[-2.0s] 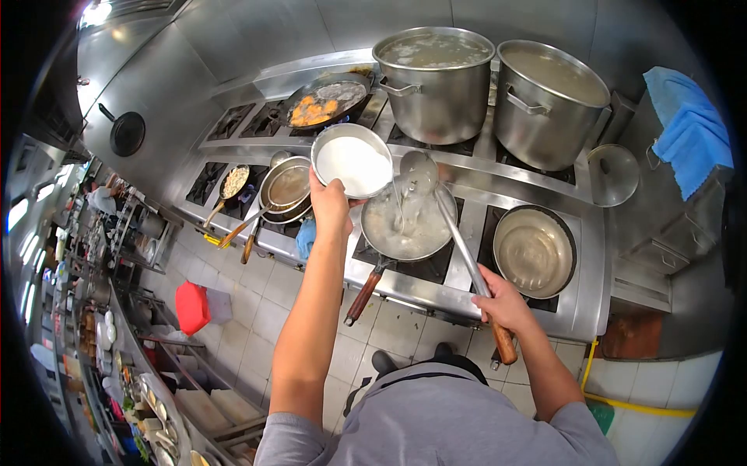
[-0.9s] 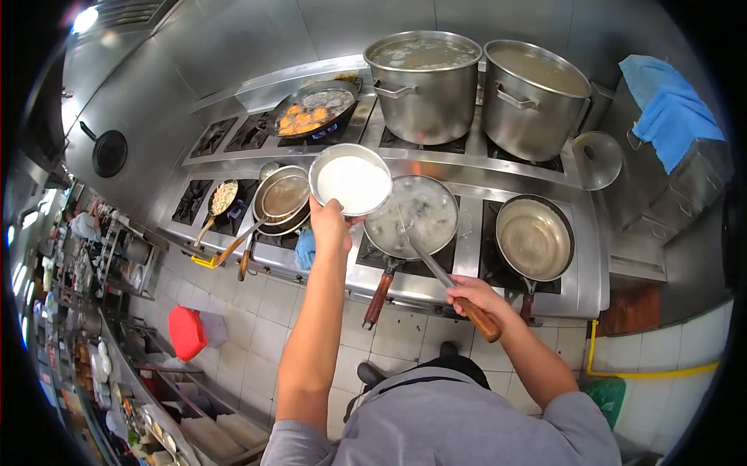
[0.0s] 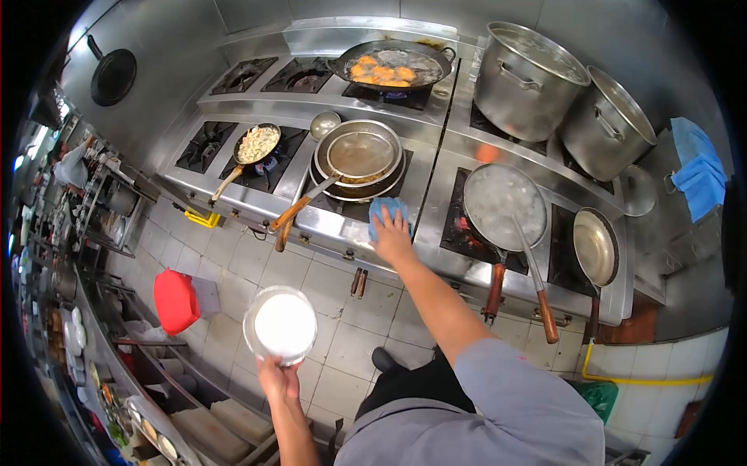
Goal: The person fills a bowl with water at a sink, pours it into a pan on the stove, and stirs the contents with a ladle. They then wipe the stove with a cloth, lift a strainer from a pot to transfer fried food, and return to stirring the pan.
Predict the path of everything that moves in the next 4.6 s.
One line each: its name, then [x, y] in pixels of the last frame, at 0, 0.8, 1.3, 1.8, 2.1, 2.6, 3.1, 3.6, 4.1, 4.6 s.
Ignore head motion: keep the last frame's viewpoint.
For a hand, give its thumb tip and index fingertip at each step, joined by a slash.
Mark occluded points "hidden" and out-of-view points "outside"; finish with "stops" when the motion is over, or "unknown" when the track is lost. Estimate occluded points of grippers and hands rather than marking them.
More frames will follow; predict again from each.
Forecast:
metal bowl of white liquid: [280, 325] [314, 316] [342, 316] [331, 358] [344, 341] [324, 362] [333, 359] [354, 340] [346, 351] [314, 391]
small blue wiping cloth: [388, 216] [471, 347] [597, 212] [541, 206] [540, 244] [538, 261] [524, 261] [493, 288] [571, 322] [397, 269]
left hand: [277, 353]/[266, 335] [308, 344]/[299, 325] [341, 342]/[332, 330] [334, 383]/[328, 376] [343, 370]/[340, 359] [322, 387]/[313, 371] [331, 383]/[323, 368] [352, 367]/[343, 351] [345, 377]/[334, 362] [314, 418]/[300, 401]
right hand: [376, 235]/[376, 213] [480, 349]/[477, 337] [610, 204]/[604, 193] [537, 213]/[535, 198] [540, 251]/[533, 237] [547, 262]/[543, 251] [538, 269]/[532, 259] [506, 299]/[502, 292] [574, 321]/[587, 313] [404, 279]/[415, 251]

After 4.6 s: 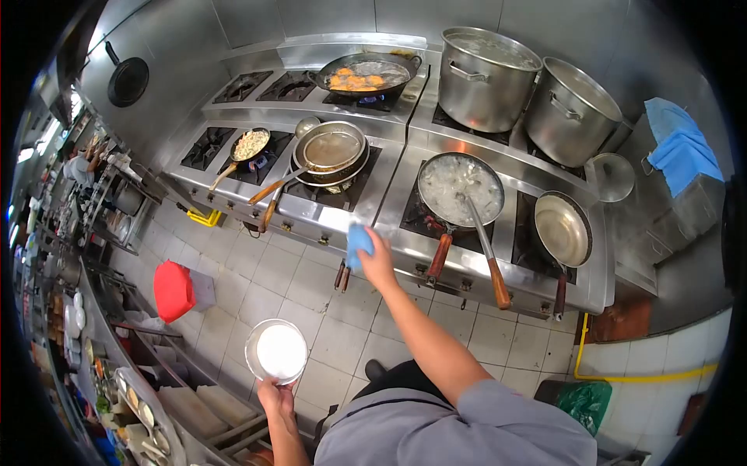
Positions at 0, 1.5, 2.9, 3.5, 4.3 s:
metal bowl of white liquid: [277, 352] [236, 315] [205, 283] [208, 288] [206, 294]
small blue wiping cloth: [360, 246] [354, 207] stops
mesh strainer with wooden handle: [316, 161] [319, 160] [362, 89] [365, 83] [373, 80]
left hand: [274, 376]/[265, 362] [233, 336]/[227, 326] [203, 300]/[199, 296] [207, 307]/[203, 304] [205, 313]/[201, 310]
right hand: [358, 248]/[368, 223] [260, 180]/[257, 187] [366, 87]/[367, 91] [356, 90]/[355, 92] [362, 86]/[362, 88]

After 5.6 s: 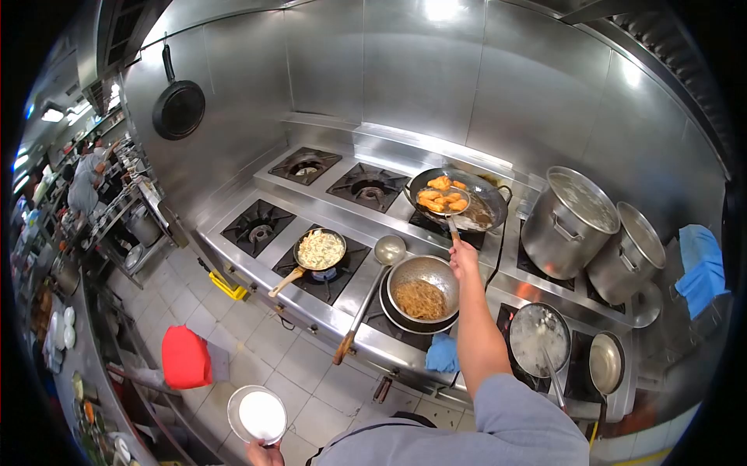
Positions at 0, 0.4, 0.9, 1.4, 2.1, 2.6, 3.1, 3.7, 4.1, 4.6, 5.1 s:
metal bowl of white liquid: [257, 415] [253, 413] [257, 418] [259, 416] [257, 413] [249, 431] [242, 446] [253, 445] [267, 455] outside outside
mesh strainer with wooden handle: [447, 211] [458, 217] [460, 207] [458, 214] [424, 312] [428, 305] [428, 305] [428, 305] [427, 303] [434, 309] [439, 305]
golden fried food pieces: [442, 197] [451, 206] [456, 197] [450, 199] [418, 293] [425, 287] [425, 287] [425, 287] [422, 288] [426, 295] [429, 293]
left hand: [258, 438]/[251, 429] [254, 437]/[247, 428] [260, 442]/[250, 432] [259, 440]/[250, 426] [251, 434]/[246, 420] [246, 452]/[238, 434] [242, 465]/[233, 453] [252, 465]/[243, 450] outside/[256, 462] outside outside
right hand: [455, 236]/[452, 238] [467, 224]/[466, 226] [466, 226]/[464, 229] [469, 240]/[466, 241] [441, 371]/[438, 366] [407, 371]/[405, 373] [398, 366]/[396, 367] [434, 364]/[410, 366] [432, 354]/[425, 353] [462, 370]/[454, 367] [468, 362]/[457, 358]

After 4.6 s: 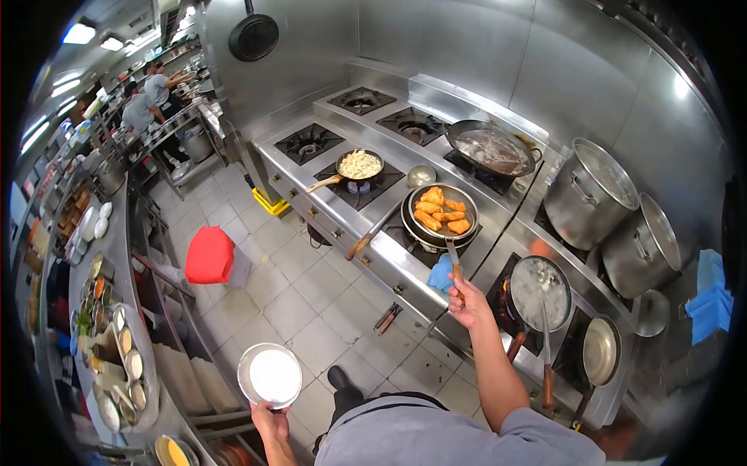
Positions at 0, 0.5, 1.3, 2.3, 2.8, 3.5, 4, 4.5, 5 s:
metal bowl of white liquid: [270, 375] [276, 410] outside outside outside outside [289, 401] [345, 350] [403, 352]
mesh strainer with wooden handle: [446, 226] [453, 220] [276, 359] outside outside [439, 244] [439, 224] stops
golden fried food pieces: [441, 211] [443, 204] [223, 396] outside outside outside hidden hidden hidden
left hand: [269, 401]/[256, 383] [280, 435]/[262, 416] outside outside outside outside [287, 428]/[277, 408] [324, 368]/[323, 347] [380, 367]/[382, 344]
right hand: [457, 276]/[451, 274] [463, 272]/[455, 267] [367, 452]/[351, 442] outside outside [417, 305]/[415, 313] [437, 284]/[418, 289] [541, 358]/[535, 354] [547, 384]/[545, 374]

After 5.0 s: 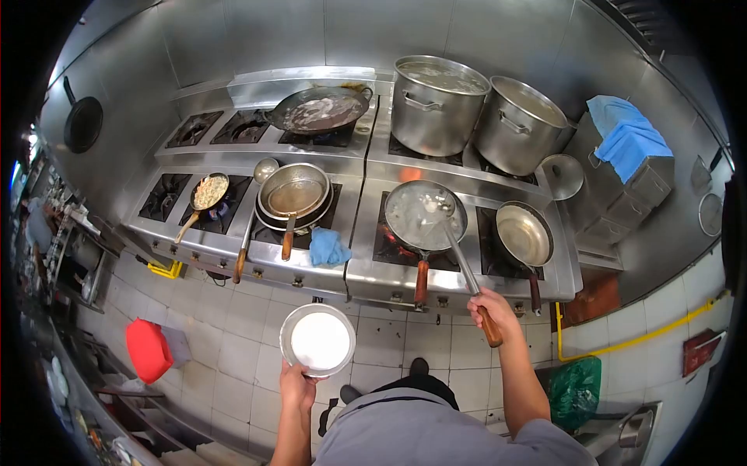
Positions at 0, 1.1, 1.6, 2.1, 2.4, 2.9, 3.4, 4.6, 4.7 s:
metal bowl of white liquid: [317, 340] [372, 236] [358, 245] [383, 207] [398, 186] [401, 179] [412, 172] [419, 167] [419, 166]
long ladle with wooden handle: [462, 262] [483, 261] [460, 262] [486, 230] [489, 230] [476, 263] [487, 232] stops
left hand: [305, 365]/[297, 343] [360, 259]/[346, 240] [347, 269]/[333, 250] [371, 227]/[357, 205] [387, 202]/[374, 181] [392, 193]/[379, 171] [404, 184]/[391, 164] [411, 178]/[396, 154] [411, 177]/[395, 154]
right hand: [474, 296]/[467, 288] [501, 290]/[501, 289] [477, 283]/[463, 280] [496, 275]/[487, 256] [498, 274]/[495, 251] [489, 289]/[483, 286] [499, 280]/[491, 258] [499, 284]/[491, 260] [495, 277]/[492, 253]

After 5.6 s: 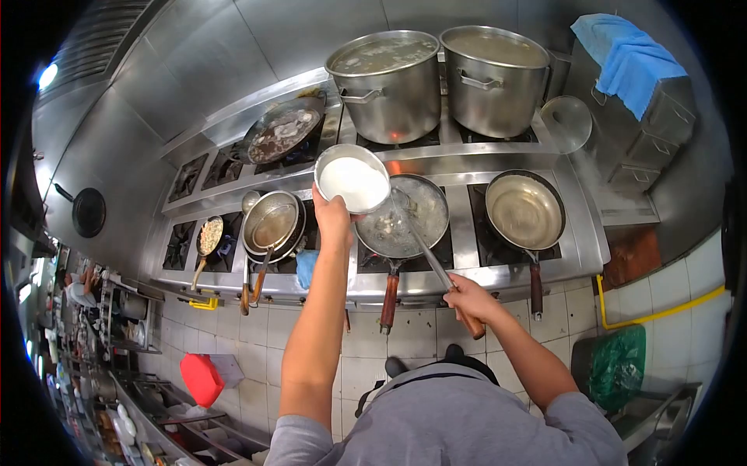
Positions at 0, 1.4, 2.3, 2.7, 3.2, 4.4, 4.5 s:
metal bowl of white liquid: [353, 179] [354, 179] [345, 182] [345, 183] [344, 177] [341, 173] [340, 170]
long ladle with wooden handle: [432, 260] [428, 265] [445, 259] [440, 275] [453, 231] [443, 245] [442, 234]
left hand: [341, 196]/[324, 173] [346, 197]/[327, 172] [337, 202]/[312, 178] [337, 203]/[313, 178] [336, 200]/[310, 176] [334, 195]/[307, 170] [332, 194]/[306, 169]
right hand: [447, 296]/[445, 286] [446, 296]/[440, 292] [458, 305]/[462, 277] [466, 304]/[458, 301] [473, 287]/[465, 253] [459, 292]/[451, 267] [460, 285]/[458, 254]

